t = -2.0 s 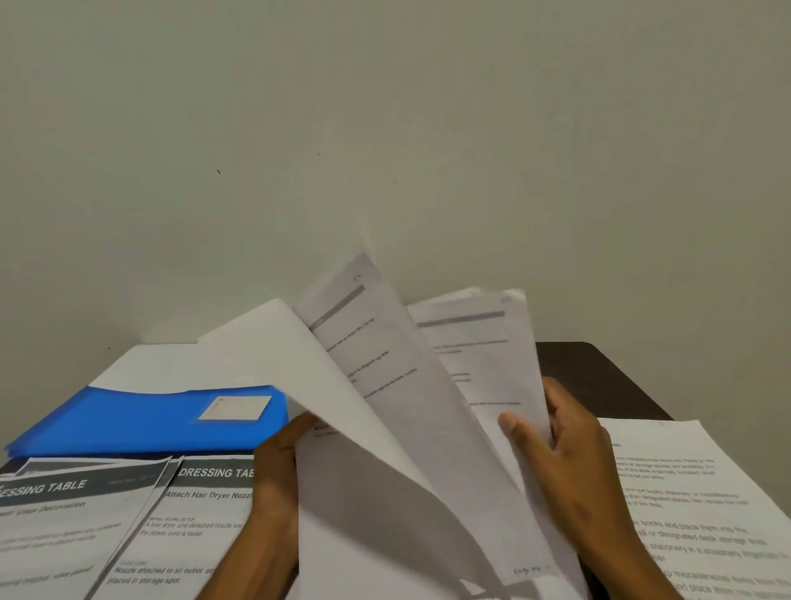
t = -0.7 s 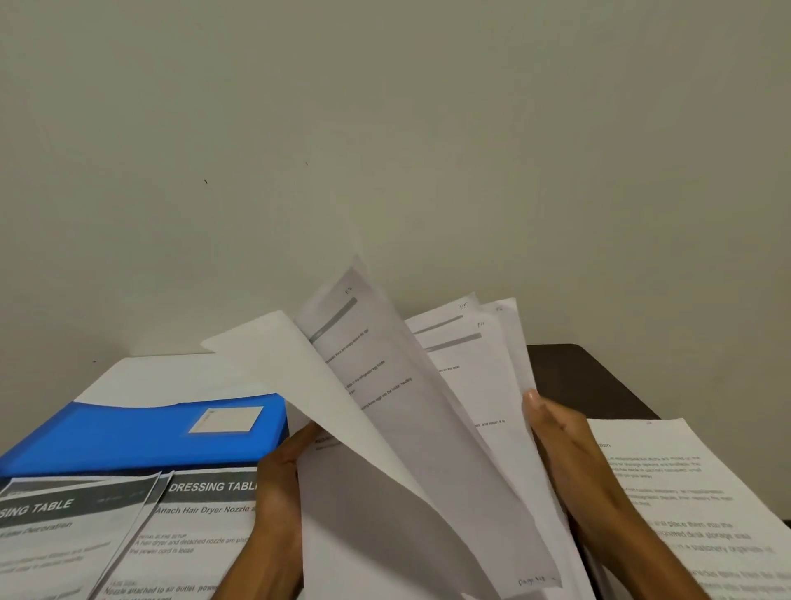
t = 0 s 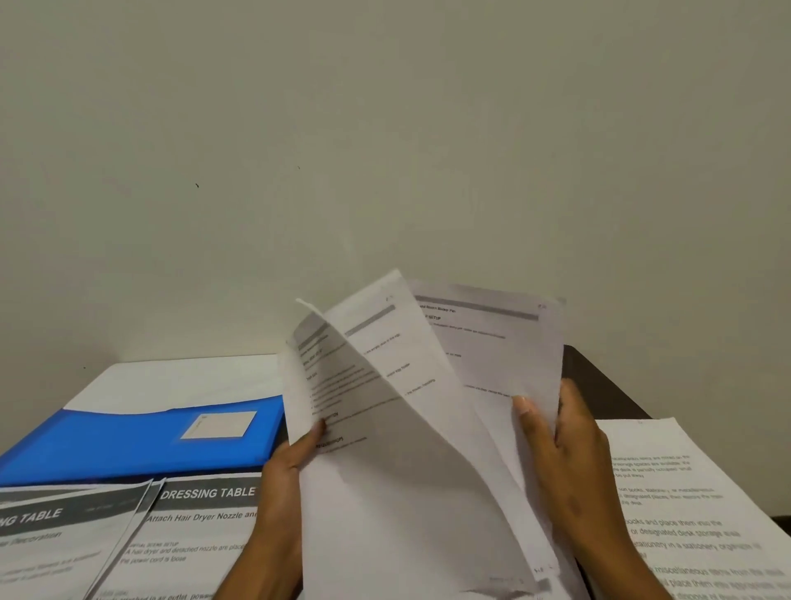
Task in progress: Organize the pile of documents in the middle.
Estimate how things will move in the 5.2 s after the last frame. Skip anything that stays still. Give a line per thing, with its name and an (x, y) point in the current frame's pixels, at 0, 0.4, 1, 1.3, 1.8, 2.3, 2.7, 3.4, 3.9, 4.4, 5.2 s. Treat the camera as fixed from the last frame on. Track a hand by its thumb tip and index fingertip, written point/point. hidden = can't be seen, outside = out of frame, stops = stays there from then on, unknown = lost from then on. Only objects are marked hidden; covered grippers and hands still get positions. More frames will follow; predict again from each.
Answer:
stack of white printed documents with thin gray header: (423, 455) (421, 452) (418, 456) (409, 448) (398, 449) (406, 448) (422, 453) (415, 457) (417, 450) (420, 448) (405, 458)
left hand: (333, 420)/(340, 419) (336, 420)/(347, 414) (338, 425)/(345, 417) (326, 422)/(334, 418) (324, 422)/(328, 409) (324, 425)/(332, 419) (326, 421)/(330, 425) (324, 423)/(332, 419) (332, 422)/(334, 422) (335, 421)/(338, 417) (320, 426)/(325, 427)
right hand: (521, 400)/(531, 401) (531, 398)/(516, 398) (544, 382)/(533, 390) (481, 426)/(507, 401) (601, 381)/(600, 390) (621, 388)/(612, 383) (536, 394)/(527, 389) (500, 415)/(521, 389) (523, 396)/(524, 391) (524, 393)/(518, 388) (490, 424)/(507, 415)

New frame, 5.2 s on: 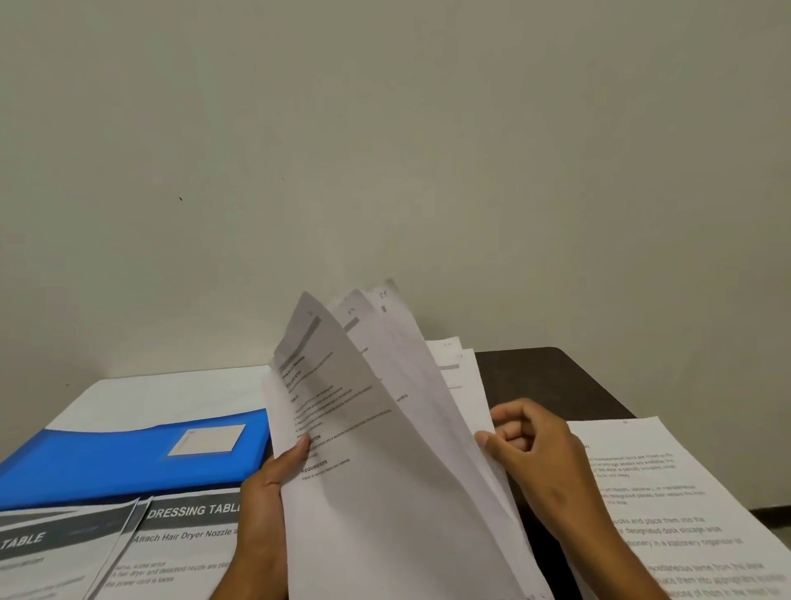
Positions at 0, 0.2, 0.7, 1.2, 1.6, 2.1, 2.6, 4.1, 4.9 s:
stack of white printed documents with thin gray header: (393, 468) (400, 465) (403, 464) (399, 462) (401, 458) (449, 425) (459, 487) (438, 569) outside
left hand: (307, 438)/(313, 439) (310, 435)/(317, 443) (327, 445)/(335, 431) (332, 455)/(332, 434) (345, 453)/(343, 442) (376, 403)/(350, 362) (389, 488)/(379, 417) (380, 462)/(357, 449) (346, 498)/(349, 450)
right hand: (477, 430)/(493, 421) (498, 415)/(509, 418) (486, 402)/(489, 407) (520, 393)/(508, 393) (453, 426)/(447, 409) (538, 390)/(525, 368) (538, 468)/(532, 405) (373, 294)/(365, 240) outside/(562, 591)

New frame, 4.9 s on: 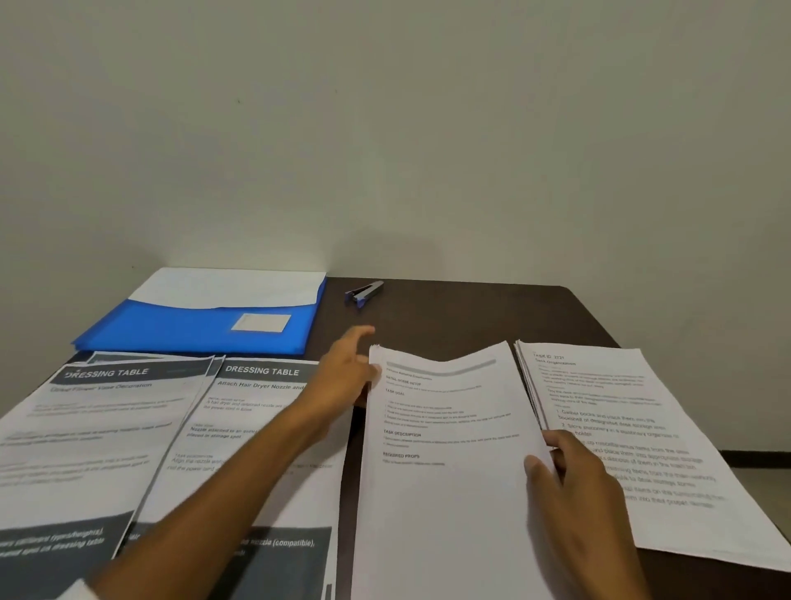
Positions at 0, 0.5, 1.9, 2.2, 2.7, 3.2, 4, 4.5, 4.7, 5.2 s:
stack of white printed documents with thin gray header: (451, 470) (450, 451) (432, 448) (451, 454) (448, 453) (447, 452) (438, 449) (445, 454) stops
left hand: (376, 368)/(380, 336) (374, 372)/(390, 358) (392, 376)/(393, 380) (391, 375)/(393, 380) (391, 373)/(391, 379) stops
right hand: (533, 460)/(530, 442) (512, 401)/(521, 390) (430, 413)/(438, 410) (507, 418)/(529, 409) (514, 414)/(525, 412) (494, 397)/(506, 399) (404, 457)/(419, 451) (508, 424)/(518, 411) (514, 419)/(521, 403) (517, 409)/(514, 404)

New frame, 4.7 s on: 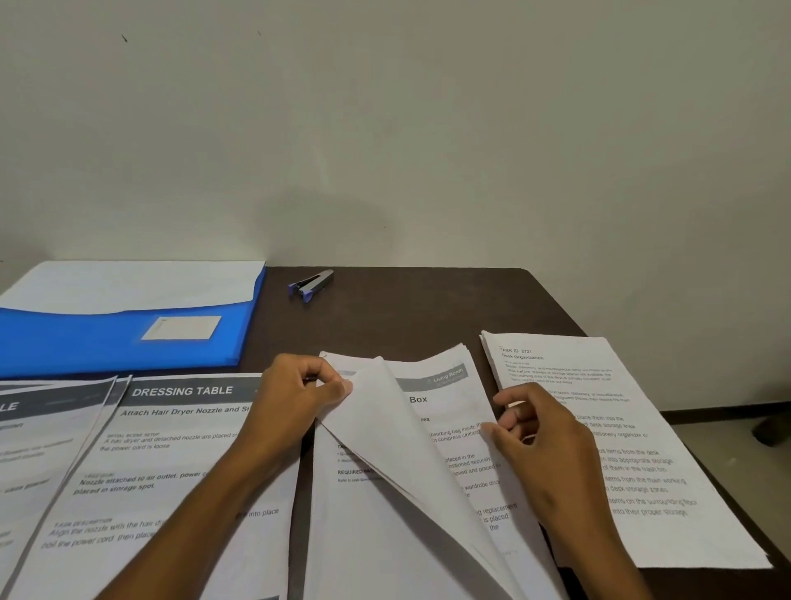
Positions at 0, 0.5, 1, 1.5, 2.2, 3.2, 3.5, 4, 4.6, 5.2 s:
stack of white printed documents with thin gray header: (414, 473) (413, 472) (414, 470) (404, 467) (407, 468) (398, 463) (398, 461) (403, 463) (404, 462) (397, 462)
left hand: (349, 380)/(346, 390) (346, 378)/(343, 388) (346, 375)/(342, 389) (337, 358)/(337, 387) (354, 380)/(342, 388) (338, 373)/(341, 384) (338, 357)/(335, 385) (342, 376)/(341, 385) (344, 374)/(338, 384) (332, 365)/(334, 383)
right hand: (489, 426)/(497, 409) (492, 415)/(490, 411) (485, 401)/(484, 407) (379, 464)/(382, 457) (475, 426)/(489, 416) (366, 502)/(388, 470) (350, 499)/(377, 482) (474, 425)/(488, 413) (482, 412)/(485, 418) (354, 515)/(381, 469)

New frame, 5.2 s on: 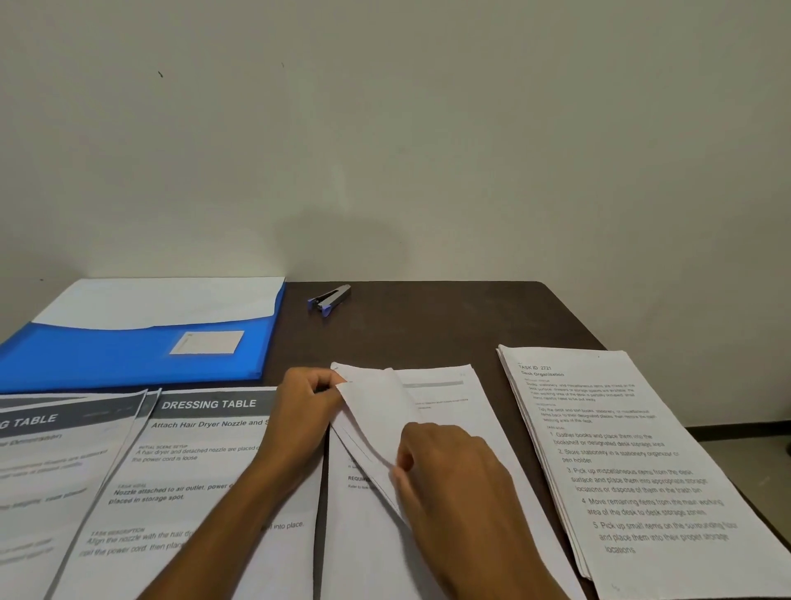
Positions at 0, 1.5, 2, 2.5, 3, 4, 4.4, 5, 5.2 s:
right hand: (376, 529)/(403, 483) (498, 428)/(505, 434) (411, 433)/(425, 438) (401, 449)/(407, 452) (500, 443)/(507, 436) (503, 426)/(503, 442) (508, 420)/(501, 436) (503, 431)/(500, 417) (503, 432)/(502, 414)

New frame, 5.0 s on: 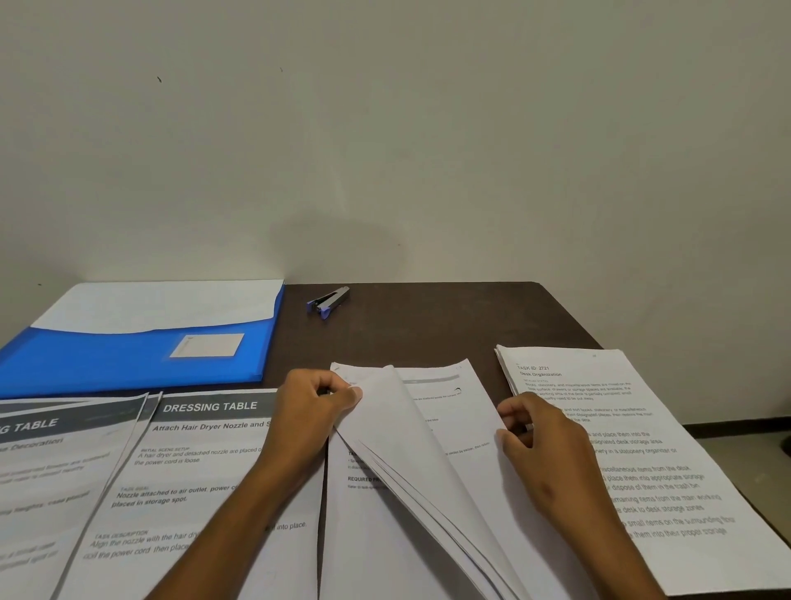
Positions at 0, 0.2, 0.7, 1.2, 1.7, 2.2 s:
stack of white printed documents with thin gray header: (426, 478) (427, 477) (427, 474) (416, 473) (402, 471) (468, 397)
left hand: (357, 387)/(356, 403) (358, 386)/(356, 401) (357, 386)/(356, 402) (358, 388)/(357, 402) (345, 381)/(357, 394) (375, 312)/(397, 308)
right hand: (502, 430)/(499, 416) (501, 431)/(501, 413) (489, 421)/(498, 384) (438, 440)/(445, 422) (468, 465)/(461, 416) (559, 386)/(557, 370)

